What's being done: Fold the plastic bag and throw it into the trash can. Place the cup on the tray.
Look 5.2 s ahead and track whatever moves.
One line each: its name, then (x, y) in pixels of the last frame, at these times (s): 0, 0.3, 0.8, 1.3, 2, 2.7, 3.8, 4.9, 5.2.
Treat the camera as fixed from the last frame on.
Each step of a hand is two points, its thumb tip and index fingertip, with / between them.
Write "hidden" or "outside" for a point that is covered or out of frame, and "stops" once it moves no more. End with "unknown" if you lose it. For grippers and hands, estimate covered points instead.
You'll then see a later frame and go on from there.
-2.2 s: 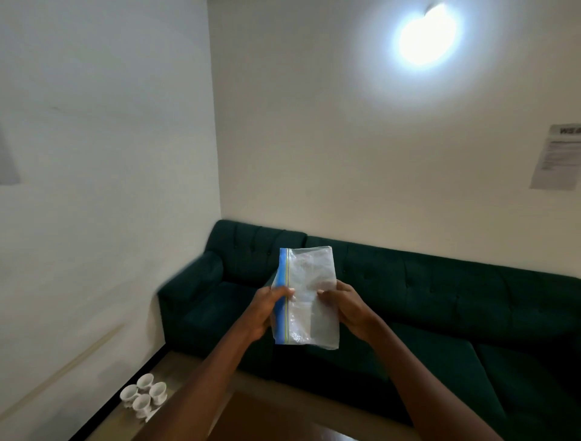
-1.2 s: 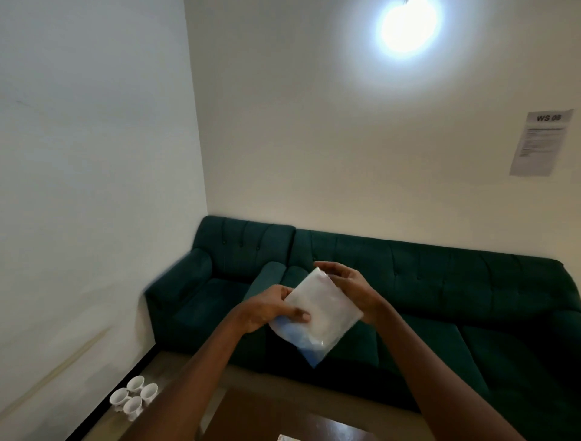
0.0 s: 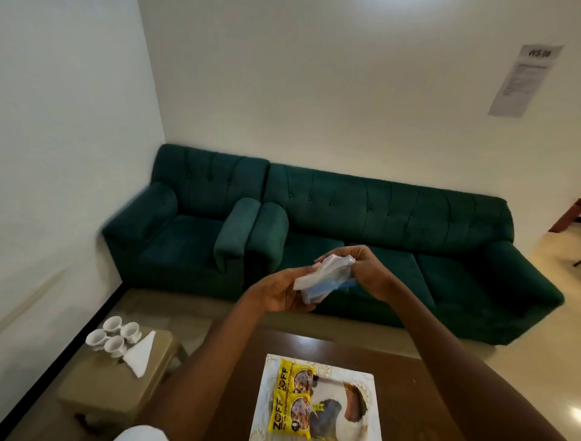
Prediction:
clear plastic zip bag with blue strip: (325, 278) (305, 285) (334, 342) outside outside outside hidden hidden hidden
left hand: (318, 267)/(323, 284) (292, 284)/(290, 285) (323, 339)/(318, 335) (459, 440)/(457, 439) outside outside (237, 197)/(224, 178) (9, 213)/outside (47, 293)/(21, 291)
right hand: (336, 268)/(322, 262) (321, 274)/(310, 276) (343, 344)/(347, 336) outside outside outside (284, 188)/(296, 177) (94, 177)/(104, 160) (90, 262)/(101, 249)

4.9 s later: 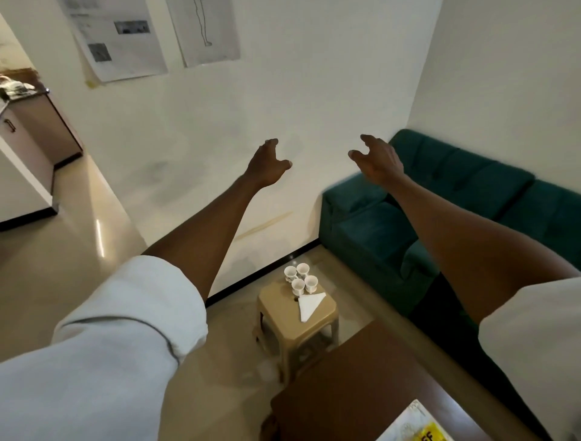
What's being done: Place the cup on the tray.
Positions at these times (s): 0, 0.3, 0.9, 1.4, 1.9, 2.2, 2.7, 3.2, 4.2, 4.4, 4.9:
small white cup: (298, 286) (298, 286) (298, 286) (296, 286) (363, 279) (445, 352) outside outside outside stops
small white cup: (311, 284) (311, 284) (311, 284) (307, 284) (375, 280) (463, 359) outside outside outside stops
left hand: (288, 167)/(273, 146) (281, 230)/(270, 220) (303, 288)/(294, 274) (302, 288)/(297, 277) (363, 287)/(364, 270) (449, 372)/(452, 351) outside outside outside/(486, 433) (505, 391)/(498, 337) (386, 174)/(363, 131)
right hand: (348, 154)/(361, 140) (312, 220)/(322, 212) (301, 289)/(312, 272) (302, 288)/(309, 277) (364, 283)/(377, 274) (453, 371)/(474, 366) outside outside outside (525, 403)/(568, 386) (408, 162)/(438, 126)

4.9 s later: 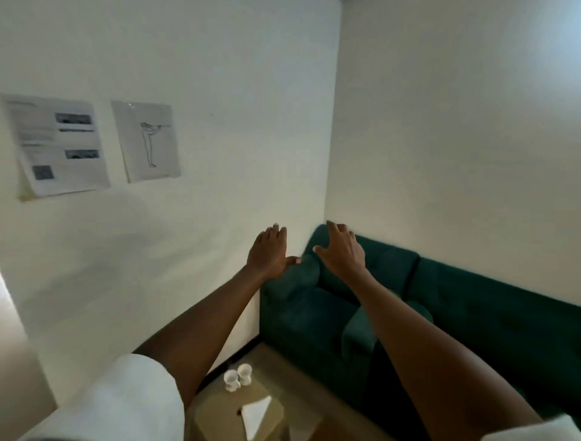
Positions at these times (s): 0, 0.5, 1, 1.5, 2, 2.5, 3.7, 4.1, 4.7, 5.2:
small white cup: (231, 379) (231, 379) (231, 379) (231, 379) (238, 364) (311, 311) outside outside outside outside
small white cup: (244, 373) (244, 373) (244, 373) (244, 373) (248, 362) (320, 311) outside outside outside outside
left hand: (301, 257)/(281, 226) (231, 234)/(221, 215) (237, 326)/(228, 310) (233, 377)/(232, 361) (236, 364)/(237, 351) (312, 310)/(317, 304) outside outside outside outside
right hand: (315, 246)/(330, 221) (250, 232)/(266, 208) (246, 321)/(258, 298) (241, 375)/(236, 358) (243, 360)/(242, 348) (317, 313)/(321, 303) outside outside outside outside

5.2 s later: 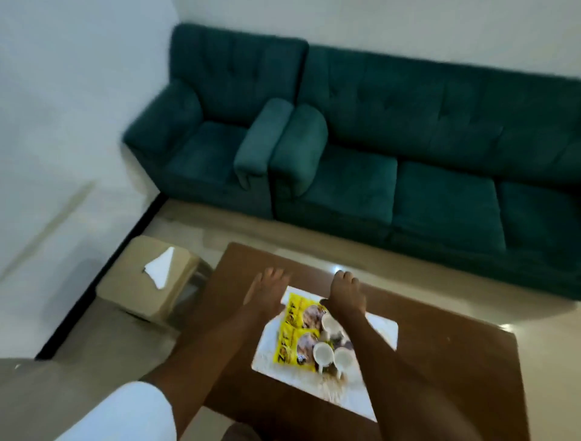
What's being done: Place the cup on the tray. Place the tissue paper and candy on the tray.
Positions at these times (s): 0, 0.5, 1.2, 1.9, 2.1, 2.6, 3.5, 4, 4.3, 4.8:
white triangular folded tissue: (160, 267) (160, 267) (160, 267) (166, 271) (182, 253) (306, 210) (364, 343) (354, 345) (350, 339) (350, 339)
left hand: (285, 302)/(289, 270) (104, 167)/(67, 129) (136, 271)/(135, 256) (147, 274)/(146, 270) (164, 249)/(160, 253) (289, 210)/(287, 206) (341, 322)/(337, 320) (348, 339)/(347, 335) (398, 362)/(400, 359) (447, 421)/(448, 412)
right hand: (321, 301)/(339, 278) (149, 163)/(153, 106) (144, 263)/(162, 251) (159, 268)/(167, 266) (174, 250)/(181, 246) (299, 209)/(306, 208) (375, 343)/(378, 343) (366, 345)/(376, 347) (415, 367)/(420, 371) (465, 420)/(469, 418)

